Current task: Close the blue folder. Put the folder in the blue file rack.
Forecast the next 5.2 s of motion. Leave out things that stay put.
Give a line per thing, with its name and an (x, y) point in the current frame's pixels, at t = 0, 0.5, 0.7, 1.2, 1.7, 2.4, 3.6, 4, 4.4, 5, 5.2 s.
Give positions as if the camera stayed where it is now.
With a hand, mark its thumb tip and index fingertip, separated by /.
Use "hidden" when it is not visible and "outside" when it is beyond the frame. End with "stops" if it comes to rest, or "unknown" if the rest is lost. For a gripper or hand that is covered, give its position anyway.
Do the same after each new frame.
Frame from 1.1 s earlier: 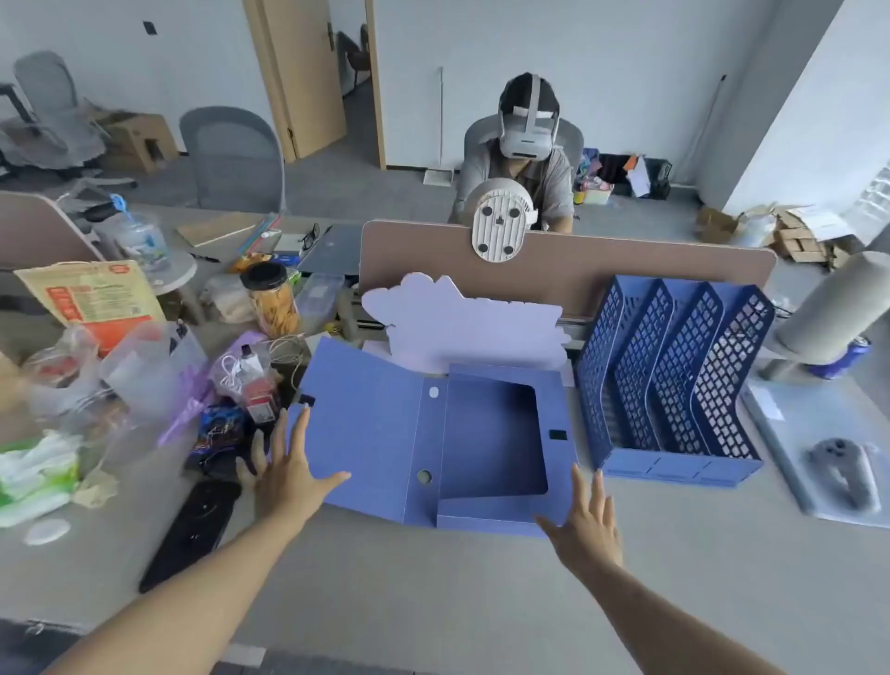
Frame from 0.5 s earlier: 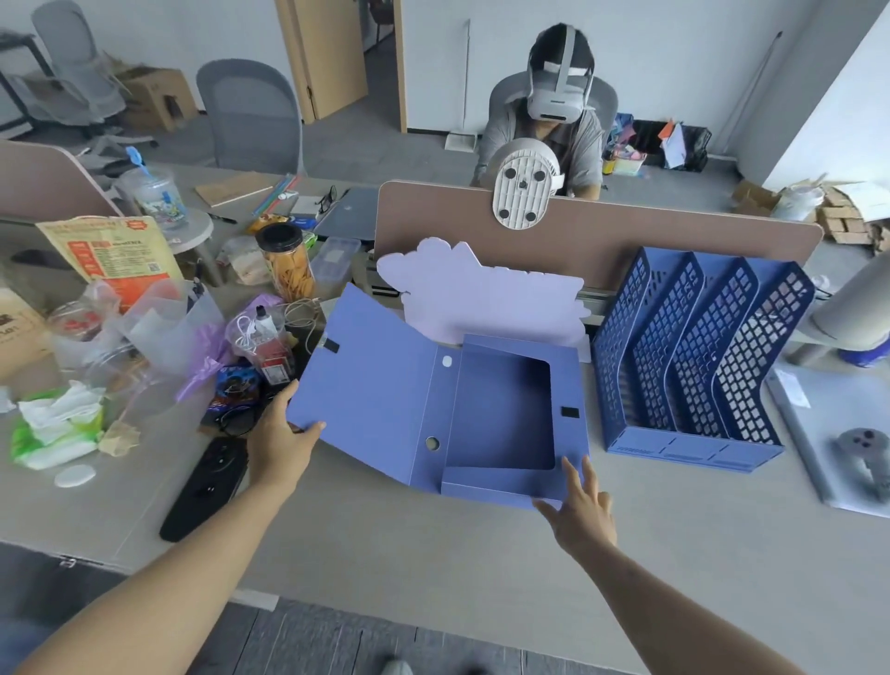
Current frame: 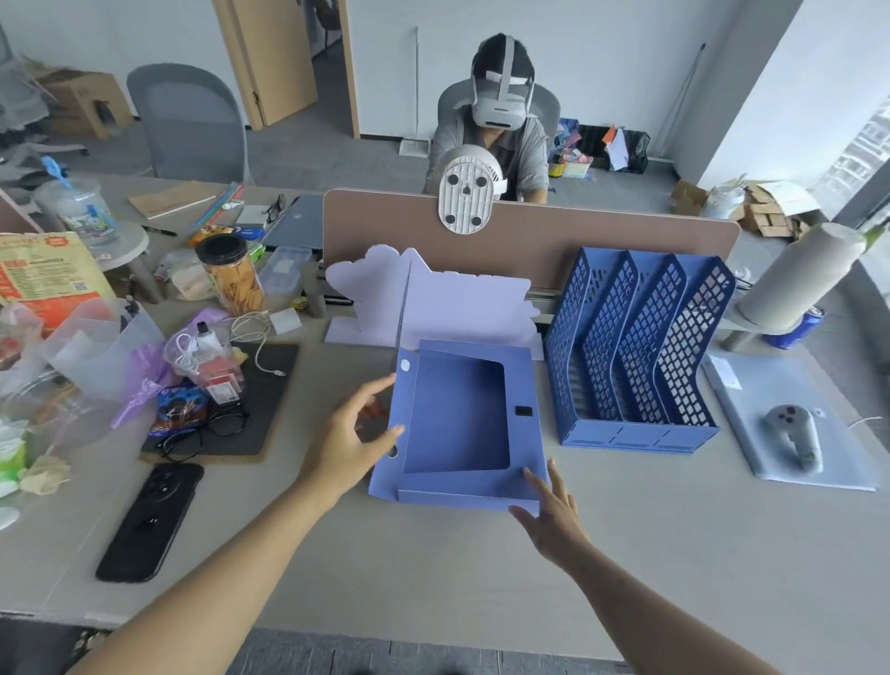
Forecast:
blue box folder: (456, 422) (464, 411) (467, 407) (473, 420) (469, 430) (468, 430) (504, 375) (656, 343) (700, 338) (655, 281) (644, 280)
left hand: (404, 430)/(400, 380) (439, 407)/(412, 379) (449, 407)/(410, 380) (471, 437)/(416, 394) (474, 448)/(420, 398) (465, 447)/(422, 394) (481, 413)/(446, 328) (644, 343)/(597, 301) (711, 321)/(657, 286) (634, 324)/(625, 251) (620, 339)/(611, 257)
right hand: (512, 503)/(522, 468) (490, 385)/(502, 355) (478, 381)/(500, 342) (510, 449)/(528, 393) (507, 470)/(528, 419) (510, 439)/(532, 408) (560, 372)/(579, 363) (688, 334)/(744, 321) (717, 333)/(783, 326) (643, 315)/(693, 304) (622, 331)/(666, 325)

